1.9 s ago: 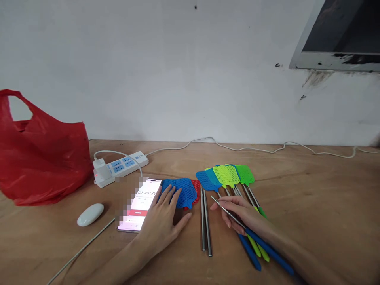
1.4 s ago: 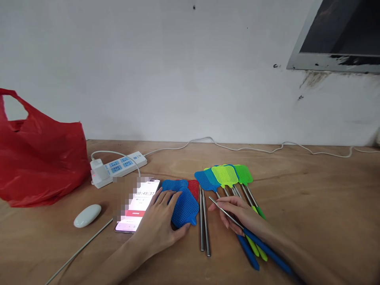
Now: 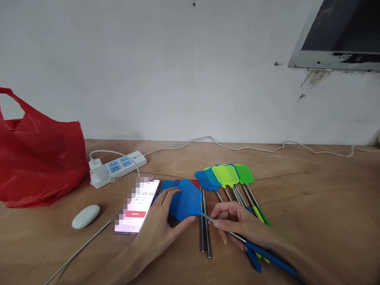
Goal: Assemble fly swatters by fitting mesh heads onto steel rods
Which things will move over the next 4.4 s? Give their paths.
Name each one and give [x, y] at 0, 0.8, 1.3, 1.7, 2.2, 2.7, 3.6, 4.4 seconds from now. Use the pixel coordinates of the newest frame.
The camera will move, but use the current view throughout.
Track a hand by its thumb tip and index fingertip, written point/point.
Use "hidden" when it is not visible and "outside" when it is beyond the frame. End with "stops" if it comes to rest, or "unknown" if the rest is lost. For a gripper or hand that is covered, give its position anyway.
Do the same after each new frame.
blue mesh swatter head: [185, 200] [188, 197] [190, 198] [189, 198] [189, 199] [188, 204] [216, 168] [241, 185]
steel rod with blue grip: [248, 243] [248, 242] [250, 246] [250, 247] [249, 248] [251, 255] [251, 231] [198, 225]
left hand: [191, 214]/[183, 192] [178, 208]/[181, 192] [169, 222]/[181, 193] [174, 220]/[184, 196] [182, 206]/[183, 189] [181, 201]/[181, 196] [186, 203]/[190, 205] [202, 227]/[196, 238]
right hand: [212, 222]/[213, 225] [211, 215]/[213, 223] [210, 213]/[213, 222] [211, 214]/[214, 224] [210, 215]/[213, 225] [211, 222]/[215, 226] [230, 187]/[228, 195] [220, 204]/[219, 205]

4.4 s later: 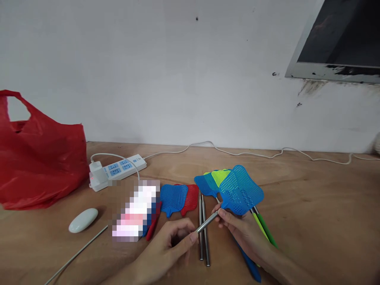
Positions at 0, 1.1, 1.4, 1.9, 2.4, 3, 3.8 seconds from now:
blue mesh swatter head: [240, 190] [249, 184] [250, 184] [246, 182] [245, 182] [241, 184] [234, 187]
steel rod with blue grip: [198, 230] [197, 232] [197, 232] [196, 232] [197, 231] [195, 232] [191, 236]
left hand: [201, 233]/[195, 244] [201, 233]/[191, 249] [201, 233]/[190, 250] [201, 235]/[191, 251] [199, 233]/[192, 250] [198, 234]/[194, 249] [194, 223]/[194, 245]
right hand: [220, 209]/[218, 210] [229, 198]/[229, 199] [229, 197]/[227, 201] [227, 198]/[225, 200] [240, 188]/[240, 194] [233, 194]/[241, 210] [226, 197]/[232, 215]

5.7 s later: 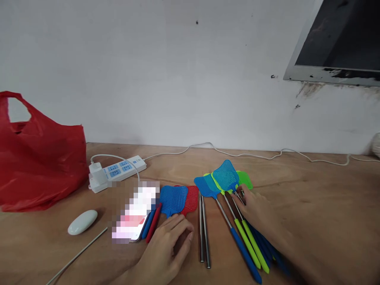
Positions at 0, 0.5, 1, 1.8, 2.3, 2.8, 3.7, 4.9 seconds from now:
blue mesh swatter head: [226, 176] [225, 180] [237, 180] stops
steel rod with blue grip: [257, 236] [258, 244] [257, 222] stops
steel telescopic rod: [206, 231] [206, 231] [209, 233] [222, 243] [222, 242] [222, 242] [226, 231] [216, 214]
red handle grip: [154, 222] [154, 222] [154, 222] hidden hidden hidden [191, 230] [190, 231]
left hand: [191, 233]/[193, 244] [185, 231]/[190, 220] [186, 233]/[190, 211] [180, 227]/[190, 214] [174, 226]/[187, 214] [171, 225]/[186, 212] [191, 233]/[197, 227] [199, 232]/[199, 232]
right hand: [234, 194]/[238, 196] [227, 199]/[226, 199] [215, 227]/[206, 228] [220, 231]/[218, 232] [220, 230]/[218, 233] [219, 229]/[218, 233] [218, 216]/[224, 207] [215, 214]/[212, 219]

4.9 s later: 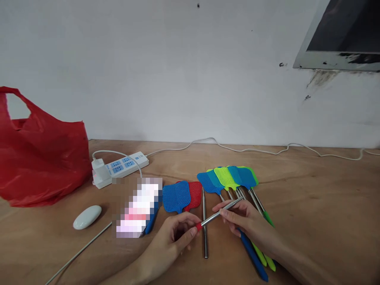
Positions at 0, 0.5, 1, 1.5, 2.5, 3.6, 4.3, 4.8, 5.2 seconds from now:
steel telescopic rod: [221, 211] [216, 212] [218, 215] [221, 211] [231, 205] [235, 198] [236, 193] [235, 195] [239, 193]
red handle grip: [194, 229] [193, 229] [195, 230] [196, 229] [214, 243] [215, 225] [210, 202] [208, 206] [214, 216]
red mesh swatter head: [194, 195] [194, 195] [194, 195] [194, 195] [196, 200] [194, 203] [194, 200] [193, 204] [194, 205]
left hand: [203, 229]/[203, 228] [202, 227]/[202, 228] [205, 230]/[204, 232] [202, 230]/[203, 234] [190, 227]/[198, 214] [189, 223]/[195, 223] [187, 224]/[197, 226] [186, 221]/[196, 210] [183, 217]/[187, 217]
right hand: [219, 210]/[216, 216] [221, 207]/[214, 212] [219, 213]/[214, 220] [224, 206]/[219, 213] [230, 193]/[225, 204] [236, 188]/[232, 197] [239, 186]/[237, 193] [239, 188]/[237, 193] [242, 184]/[237, 192]

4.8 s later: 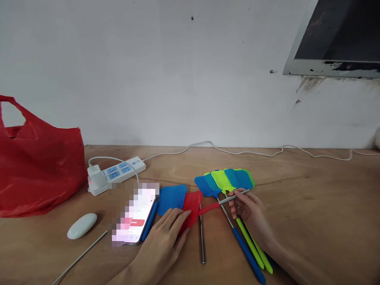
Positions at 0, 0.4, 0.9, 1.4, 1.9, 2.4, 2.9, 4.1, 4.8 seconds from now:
steel telescopic rod: [232, 198] [235, 196] [234, 215] [226, 237] [225, 230] [225, 232] [226, 235] [229, 234] [228, 242]
red handle grip: [205, 210] [211, 220] [273, 261] [272, 265] [270, 264] [270, 268] [271, 274] [279, 268] [275, 272]
red mesh swatter head: [191, 209] [191, 209] [188, 210] [186, 202] [183, 200] [184, 201] [184, 201] [182, 208] [181, 213]
left hand: [184, 226]/[194, 214] [181, 222]/[185, 221] [189, 218]/[181, 199] [185, 210]/[187, 200] [187, 212]/[184, 200] [188, 213]/[186, 206] [188, 213]/[185, 208] [184, 208]/[181, 209] [185, 208]/[183, 208]
right hand: [235, 191]/[233, 196] [238, 187]/[234, 196] [225, 197]/[225, 219] [216, 232]/[213, 248] [214, 224]/[210, 237] [212, 223]/[207, 235] [209, 224]/[209, 240] [214, 223]/[212, 244] [211, 235]/[229, 260]

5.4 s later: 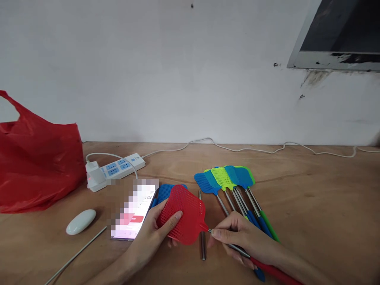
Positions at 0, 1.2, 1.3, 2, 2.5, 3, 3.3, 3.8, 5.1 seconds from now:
steel telescopic rod: [230, 244] [218, 209] [218, 209] [208, 225] [211, 220] [211, 219] [211, 216] [205, 218] [240, 207]
red handle grip: [276, 272] [196, 229] [195, 230] hidden hidden hidden [186, 236] [183, 236] [261, 249]
red mesh swatter head: [182, 215] [248, 179] [247, 179] [243, 193] [252, 186] [255, 182] [255, 179] [241, 189] [218, 169]
left hand: [186, 212]/[185, 215] [197, 227]/[193, 237] [200, 233]/[193, 241] [202, 239]/[192, 255] [201, 234]/[189, 253] [200, 233]/[189, 251] [200, 233]/[195, 251] [197, 231]/[194, 251] [199, 239]/[193, 255]
right hand: [210, 230]/[209, 253] [228, 194]/[220, 199] [228, 195]/[220, 198] [217, 212]/[218, 215] [227, 203]/[227, 206] [230, 198]/[231, 200] [245, 186]/[245, 192] [226, 200]/[225, 209] [228, 189]/[230, 191]

